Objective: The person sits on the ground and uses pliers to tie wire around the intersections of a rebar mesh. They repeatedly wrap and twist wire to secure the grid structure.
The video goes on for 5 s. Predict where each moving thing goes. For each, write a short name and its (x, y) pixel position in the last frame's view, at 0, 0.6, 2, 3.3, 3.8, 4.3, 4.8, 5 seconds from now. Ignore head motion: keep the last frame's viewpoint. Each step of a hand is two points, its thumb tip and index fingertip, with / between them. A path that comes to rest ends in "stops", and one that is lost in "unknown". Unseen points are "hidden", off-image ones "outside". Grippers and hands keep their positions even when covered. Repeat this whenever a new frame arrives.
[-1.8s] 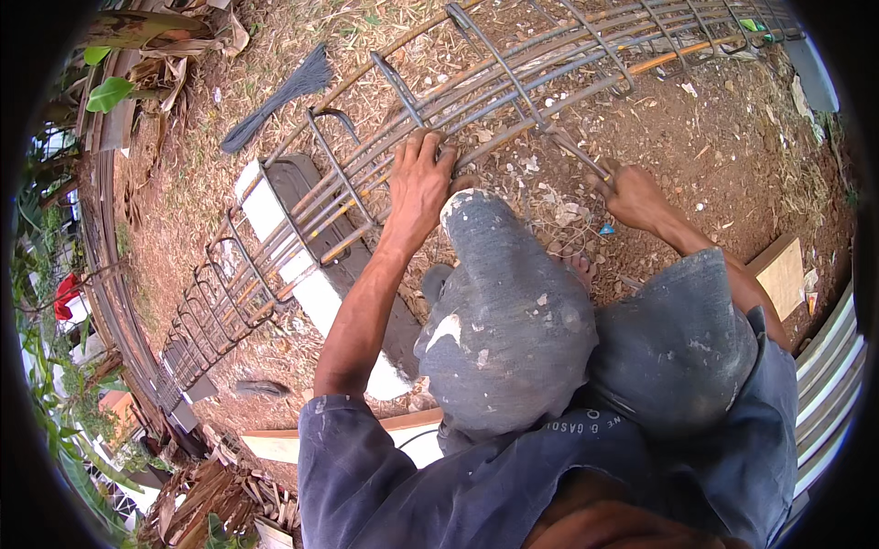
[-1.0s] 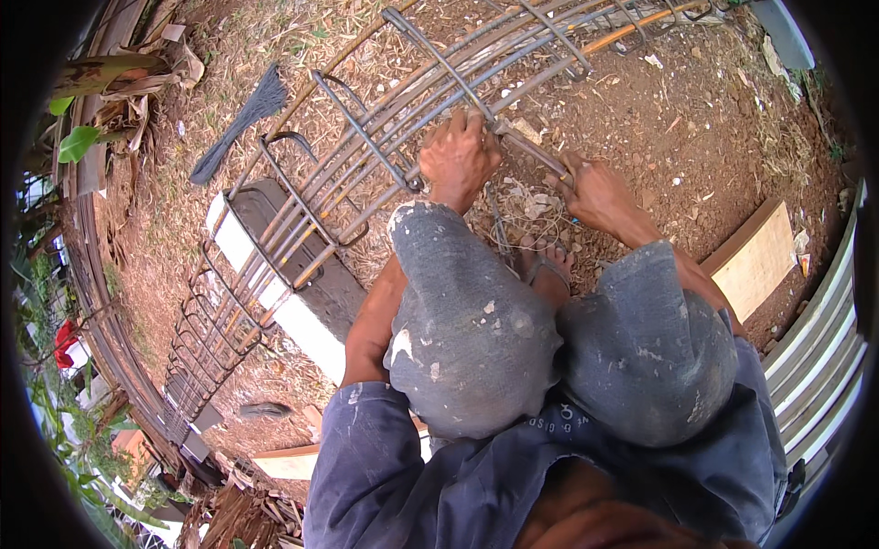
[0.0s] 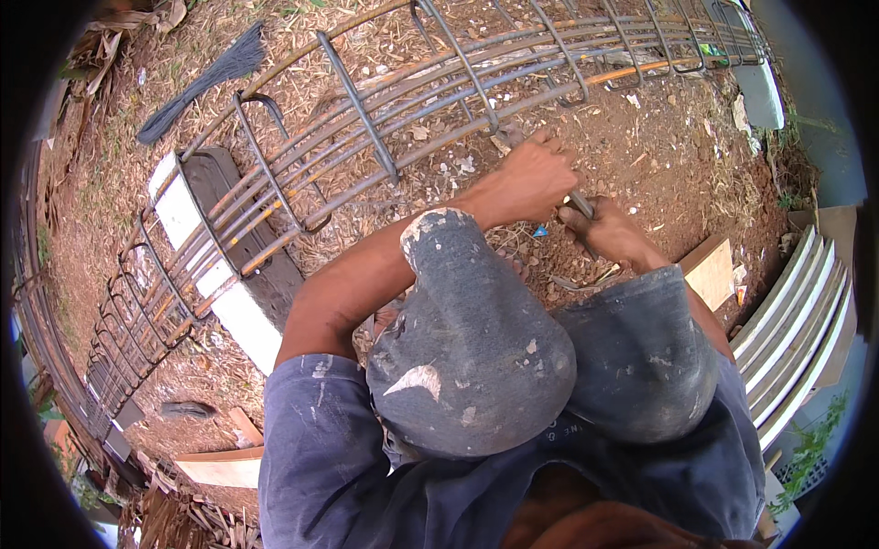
bundle of grey tie wire: (187, 408) (187, 408) (187, 408) (184, 419) (179, 414) (171, 483) (240, 515) (242, 514)
left hand: (552, 199)/(562, 182) (585, 180)/(587, 165) (367, 323)/(359, 317) (221, 415)/(215, 418) (211, 414)/(214, 417) (192, 513)/(188, 508) (247, 486)/(257, 479) (248, 479)/(260, 471)
right hand: (557, 221)/(560, 225) (592, 206)/(594, 206) (601, 255)/(600, 255) (213, 330)/(173, 323) (216, 329)/(179, 321) (184, 364)/(167, 337) (278, 473)/(263, 455) (267, 465)/(262, 458)

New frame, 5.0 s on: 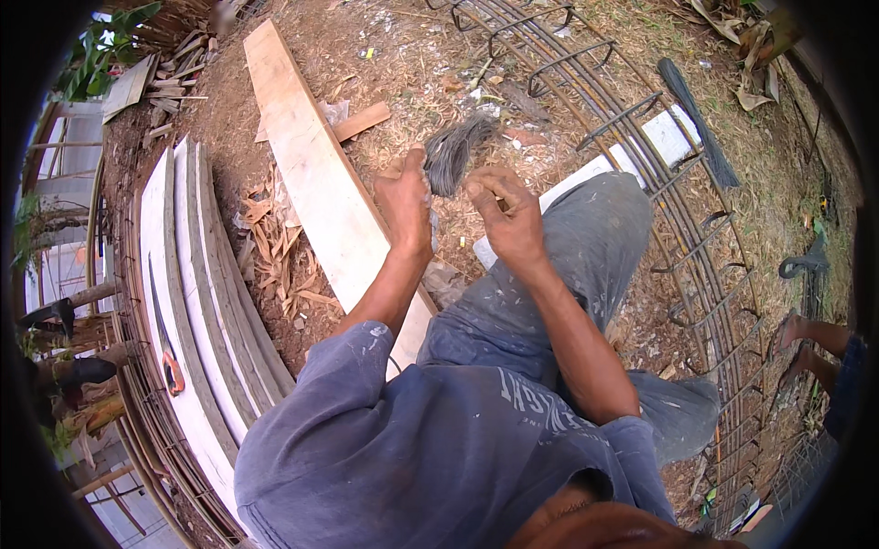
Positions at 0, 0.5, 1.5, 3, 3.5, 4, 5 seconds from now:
bundle of grey tie wire: (449, 150) (454, 154) (371, 124) (432, 143) stops
thin strand of tie wire: hidden (475, 184) (400, 189) (801, 396) (758, 372) (822, 375) (801, 398)
left hand: (418, 145)/(430, 166) (426, 150)/(435, 167) (361, 146)/(363, 157) (722, 286)/(721, 247) (833, 249)/(837, 247) (833, 367)/(835, 362) (804, 390)/(800, 392)
right hand: (468, 190)/(466, 181) (487, 179)/(480, 184) (407, 199)/(410, 195) (804, 407)/(813, 398) (677, 453)/(687, 450) (742, 480)/(761, 434) (827, 411)/(827, 380)

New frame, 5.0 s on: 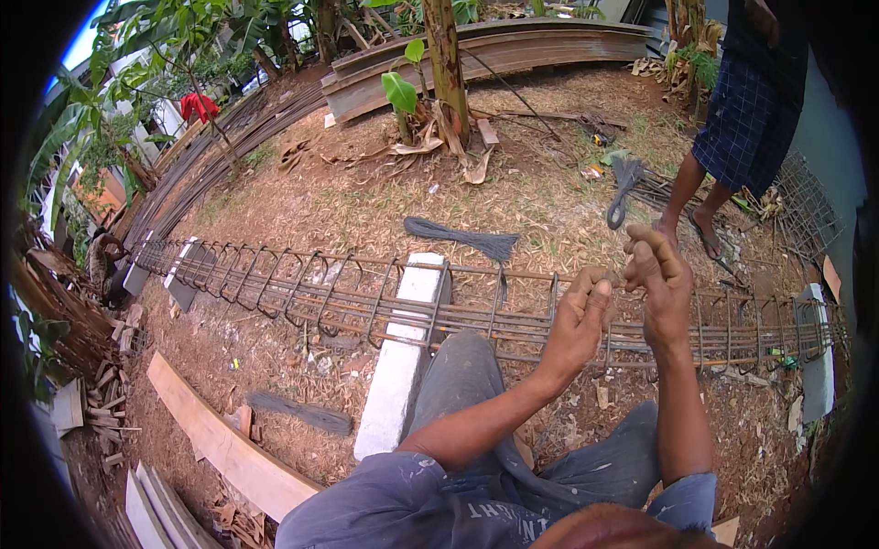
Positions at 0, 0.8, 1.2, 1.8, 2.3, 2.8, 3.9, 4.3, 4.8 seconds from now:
thin strand of tie wire: (618, 284) (498, 293) (358, 315) (50, 336) hidden hidden hidden hidden hidden
left hand: (607, 280)/(617, 282) (437, 215)/(451, 217) (236, 270)/(250, 266) unknown
right hand: (646, 241)/(627, 235) (543, 334)/(538, 356) (546, 347)/(545, 363) (216, 209)/(271, 280) unknown

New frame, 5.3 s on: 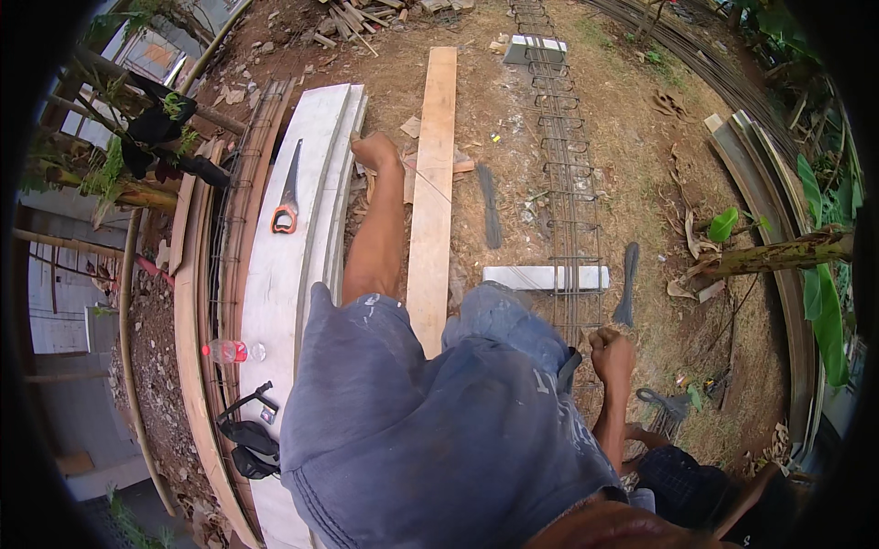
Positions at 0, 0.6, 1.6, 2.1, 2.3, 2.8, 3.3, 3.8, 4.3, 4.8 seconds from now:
thin strand of tie wire: (483, 236) (531, 215) (601, 240) (607, 257) (606, 250) (628, 284) (579, 308) (562, 317) (571, 323) (577, 323)
left hand: (375, 139)/(366, 136) (408, 120)/(410, 121) (562, 256)/(558, 252) (597, 167)/(595, 155) (603, 165)/(600, 152) (638, 266)/(634, 245) (585, 259)/(571, 238) (572, 245)/(564, 229) (575, 207)/(563, 192) (586, 185)/(576, 171)
right hand: (594, 341)/(597, 339) (625, 326)/(631, 324) (648, 221)/(646, 216) (605, 328)/(598, 320) (609, 329)/(604, 321) (625, 308)/(618, 301) (561, 374)/(563, 362) (550, 397)/(544, 389) (564, 443)/(561, 433) (550, 466)/(550, 459)

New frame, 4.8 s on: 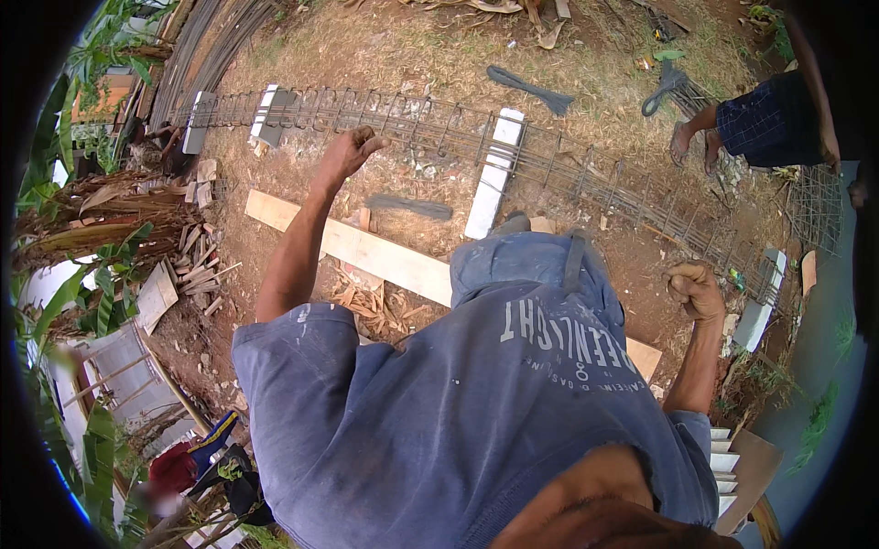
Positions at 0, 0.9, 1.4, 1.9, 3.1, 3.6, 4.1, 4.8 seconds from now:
thin strand of tie wire: (529, 199) (541, 255) (559, 231) (580, 230) (721, 355) (665, 280) (629, 235) (625, 222)
left hand: (388, 139)/(375, 140) (386, 66)/(364, 77) (417, 39)/(406, 45) (463, 41)/(450, 46) (644, 266)/(628, 248) (629, 252)/(624, 241) (628, 233)/(626, 219) (625, 225)/(622, 218)
right hand: (671, 280)/(663, 275) (663, 333)/(657, 330) (661, 349)/(663, 350) (654, 370)/(655, 370) (790, 450)/(780, 447) (702, 313)/(701, 308) (634, 249)/(634, 244) (622, 231)/(625, 224)

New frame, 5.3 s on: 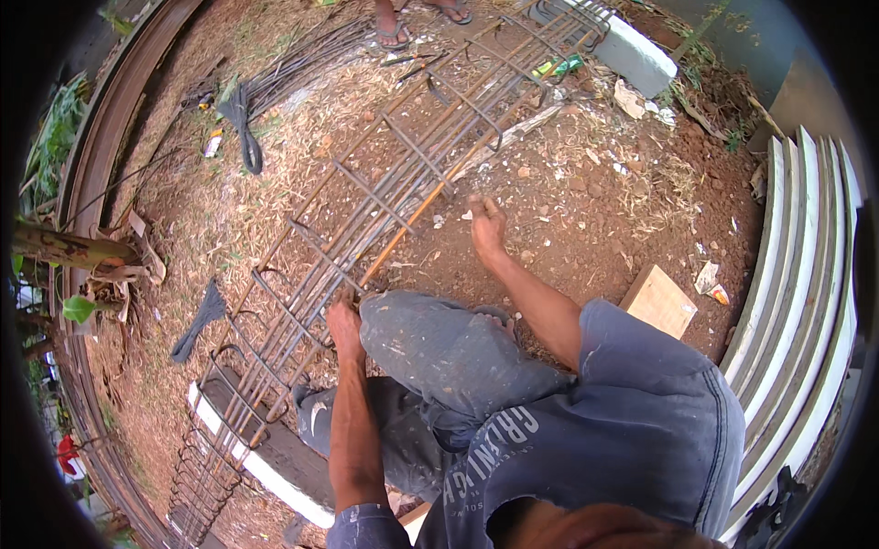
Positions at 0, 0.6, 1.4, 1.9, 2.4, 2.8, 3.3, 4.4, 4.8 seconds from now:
thin strand of tie wire: (412, 247) (402, 236) (402, 235) (402, 237) (459, 211) (450, 196) (462, 183) (436, 206) (434, 210)
left hand: (354, 300)/(351, 290) (356, 303)/(347, 305) (358, 304)/(346, 293) (359, 306)/(343, 303) (366, 305)/(341, 300) (369, 304)/(346, 298) (368, 312)/(344, 306) (371, 307)/(345, 305) (372, 305)/(350, 299)
right hand: (464, 200)/(461, 201) (447, 161)/(443, 167) (450, 160)/(448, 165) (447, 164)/(444, 170) (541, 131)/(534, 133) (537, 94)/(548, 99) (560, 76)/(562, 82) (506, 133)/(506, 114) (513, 130)/(515, 110)

